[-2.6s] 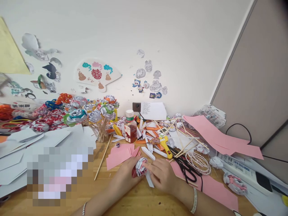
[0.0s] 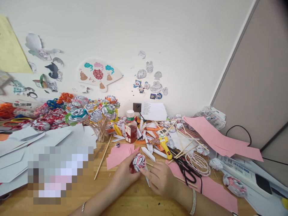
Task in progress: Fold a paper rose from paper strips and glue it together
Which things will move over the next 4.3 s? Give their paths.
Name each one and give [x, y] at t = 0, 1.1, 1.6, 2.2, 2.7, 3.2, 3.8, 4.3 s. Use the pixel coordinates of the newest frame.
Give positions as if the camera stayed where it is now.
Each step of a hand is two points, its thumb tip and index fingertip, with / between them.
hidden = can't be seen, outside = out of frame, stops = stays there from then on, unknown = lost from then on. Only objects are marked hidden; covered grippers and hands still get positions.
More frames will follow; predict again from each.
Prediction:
left hand: [140, 170]/[142, 153] [141, 172]/[142, 156] [146, 169]/[141, 152] [145, 169]/[141, 151] [146, 171]/[142, 152] [145, 172]/[143, 156] [142, 173]/[144, 157] [139, 173]/[142, 156]
right hand: [149, 179]/[139, 170] [147, 177]/[138, 167] [151, 174]/[142, 166] [151, 173]/[142, 162] [153, 170]/[144, 160] [152, 172]/[142, 162] [152, 171]/[142, 164] [149, 176]/[140, 167]

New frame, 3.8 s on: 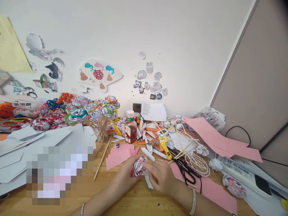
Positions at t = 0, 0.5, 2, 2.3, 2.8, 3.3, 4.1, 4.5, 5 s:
pink and white paper rose: [140, 166] [139, 165] [138, 164] [137, 163] [139, 166] [140, 167] [142, 160] [144, 159] [145, 159]
left hand: [142, 173]/[144, 157] [138, 173]/[142, 157] [143, 170]/[142, 156] [145, 172]/[140, 156] [145, 178]/[142, 157] [145, 180]/[144, 157] [141, 167]/[141, 157] [140, 162]/[138, 160] [139, 158]/[140, 157]
right hand: [151, 172]/[142, 164] [149, 176]/[140, 167] [151, 173]/[142, 165] [148, 169]/[144, 155] [142, 177]/[141, 158] [146, 177]/[143, 164] [149, 162]/[142, 162] [151, 157]/[144, 167] [151, 156]/[144, 162]

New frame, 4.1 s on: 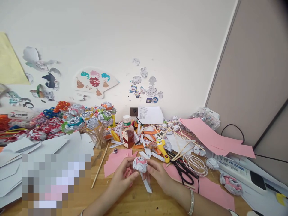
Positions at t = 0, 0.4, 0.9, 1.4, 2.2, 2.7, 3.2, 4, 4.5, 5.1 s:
pink and white paper rose: [140, 164] [142, 163] [142, 162] [138, 168] [141, 173] [140, 173] [118, 150] [105, 148] [104, 146] [103, 144]
left hand: [139, 171]/[138, 161] [137, 166]/[136, 165] [137, 162]/[138, 161] [142, 175]/[140, 159] [141, 181]/[145, 163] [141, 179]/[145, 166] [123, 153]/[118, 144] [110, 149]/[104, 144] unknown
right hand: [146, 166]/[139, 166] [149, 160]/[142, 171] [149, 160]/[142, 166] [143, 169]/[140, 161] [142, 176]/[140, 163] [142, 172]/[139, 163] [145, 169]/[143, 162] [147, 173]/[141, 169] [148, 171]/[145, 174] [144, 169]/[143, 172]

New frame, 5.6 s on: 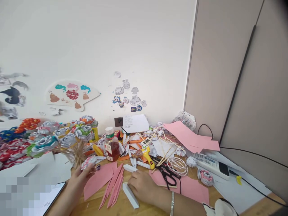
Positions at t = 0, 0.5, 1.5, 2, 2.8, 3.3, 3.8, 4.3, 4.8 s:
pink and white paper rose: [89, 163] [91, 168] [93, 168] [96, 170] [95, 169] [96, 167] [94, 165] stops
left hand: [93, 161]/[92, 161] [88, 172]/[87, 163] [93, 170]/[90, 161] [93, 177]/[97, 158] [94, 169]/[91, 164] [94, 173]/[94, 160] [94, 168]/[89, 155] [95, 167]/[91, 157] [95, 168]/[91, 159]

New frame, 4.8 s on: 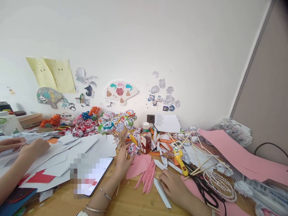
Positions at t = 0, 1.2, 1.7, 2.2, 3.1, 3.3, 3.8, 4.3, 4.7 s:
pink and white paper rose: [132, 149] [139, 154] [138, 152] [135, 150] [132, 150] [132, 150] [130, 153] [130, 152] [132, 151]
left hand: [134, 153]/[131, 144] [140, 159]/[139, 147] [137, 157]/[136, 146] [135, 154]/[133, 144] [134, 153]/[129, 142] [135, 153]/[131, 143] [132, 154]/[129, 147] [127, 155]/[128, 148] [140, 167]/[140, 166]

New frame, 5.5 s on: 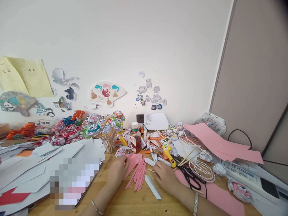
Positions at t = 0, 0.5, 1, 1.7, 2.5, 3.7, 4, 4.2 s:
folded white paper strip: [153, 187] [153, 193] [151, 176] stops
yellow hot glue gun: [169, 155] [169, 155] [169, 155] [167, 152] [168, 155] [167, 161] stops
small white paper rose: hidden hidden hidden hidden hidden [164, 143] [167, 134] [172, 127]
left hand: [126, 160]/[127, 165] [133, 162]/[132, 167] [141, 169]/[143, 169] [140, 175]/[143, 178] [139, 173]/[142, 177] [140, 173]/[144, 175] stops
right hand: [155, 173]/[153, 173] [148, 197]/[146, 183] [157, 182]/[148, 174] [172, 157]/[169, 153] [171, 162]/[167, 157] [164, 149]/[163, 145] [166, 136]/[166, 132] [174, 126]/[171, 126]

